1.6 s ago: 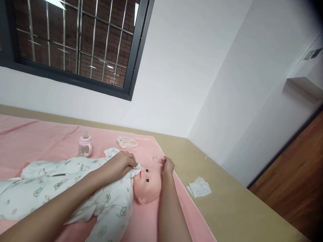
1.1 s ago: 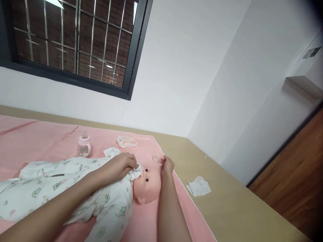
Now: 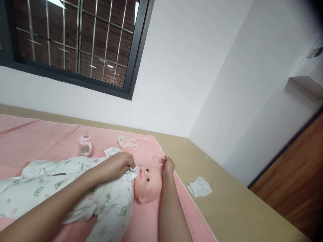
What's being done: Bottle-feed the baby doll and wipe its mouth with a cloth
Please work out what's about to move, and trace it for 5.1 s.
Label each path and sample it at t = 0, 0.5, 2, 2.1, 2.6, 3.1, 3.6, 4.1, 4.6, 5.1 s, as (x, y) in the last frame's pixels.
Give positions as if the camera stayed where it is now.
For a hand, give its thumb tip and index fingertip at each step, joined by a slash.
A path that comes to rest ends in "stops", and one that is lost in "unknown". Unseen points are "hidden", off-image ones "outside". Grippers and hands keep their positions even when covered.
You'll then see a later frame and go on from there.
white wiping cloth: (133, 173) (134, 170) (138, 169) (138, 163) (128, 149) (126, 148) (125, 149) (129, 149) (143, 145) (129, 138)
left hand: (126, 166)/(129, 174) (126, 164)/(129, 173) (134, 163)/(139, 169) (134, 159)/(138, 162) (125, 150)/(127, 147) (117, 150)/(124, 146) (118, 145)/(124, 145) (123, 142)/(123, 142) (90, 120)/(93, 121) (77, 114)/(80, 118)
right hand: (166, 157)/(165, 156) (166, 157)/(165, 156) (169, 153)/(169, 153) (172, 147)/(171, 147) (134, 150)/(134, 139) (137, 146)/(126, 141) (138, 151)/(129, 143) (137, 143)/(136, 144) (151, 144)/(146, 140) (134, 138)/(130, 132)

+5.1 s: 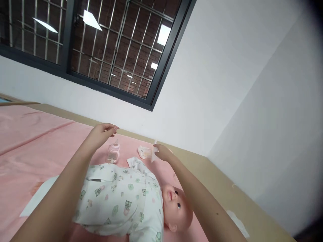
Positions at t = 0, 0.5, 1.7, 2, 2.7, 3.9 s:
baby bottle with pink handles: (114, 153) (114, 153) (114, 152) (115, 152) (115, 153) (161, 171)
clear bottle cap: hidden hidden (176, 178) (176, 178) (176, 179) (187, 154)
left hand: (120, 127)/(118, 130) (118, 128)/(116, 129) (112, 156)/(115, 144) (112, 156)/(116, 146) (112, 158)/(116, 149) (165, 176)/(160, 138)
right hand: (157, 153)/(153, 145) (158, 156)/(154, 145) (179, 182)/(180, 172) (178, 182)/(180, 174) (176, 182)/(182, 174) (192, 161)/(193, 147)

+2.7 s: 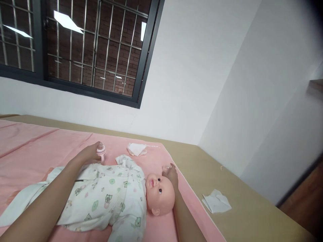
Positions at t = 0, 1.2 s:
baby bottle with pink handles: (100, 153) (137, 160)
clear bottle cap: (166, 169) (162, 141)
left hand: (98, 158)/(102, 149) (141, 164)/(135, 130)
right hand: (165, 172)/(171, 164) (161, 145)/(167, 134)

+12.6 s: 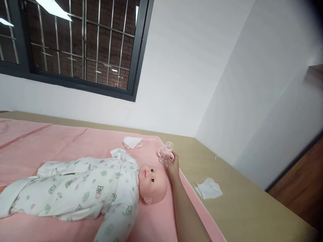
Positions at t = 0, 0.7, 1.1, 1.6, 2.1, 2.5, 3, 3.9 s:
baby bottle with pink handles: (166, 155) (166, 154) (166, 155) (165, 155) (165, 150) (158, 138) (123, 151) (116, 147)
clear bottle cap: (169, 147) (168, 146) (168, 147) (168, 148) (167, 144) (172, 133) (135, 145) (149, 138)
right hand: (167, 154)/(171, 151) (165, 155)/(170, 150) (164, 155)/(170, 151) (165, 154)/(170, 151) (163, 151)/(168, 147) (158, 138)/(163, 132) (118, 154)/(129, 141) (143, 139)/(149, 134)

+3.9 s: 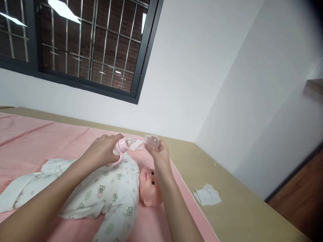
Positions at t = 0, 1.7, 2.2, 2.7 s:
baby bottle with pink handles: (119, 148) (88, 142) hidden hidden
clear bottle cap: (152, 142) (163, 165) stops
left hand: (114, 154)/(121, 146) (91, 144)/(87, 138) unknown
right hand: (146, 142)/(151, 137) (165, 160)/(168, 160) (166, 160)/(168, 160) (172, 159)/(170, 159)

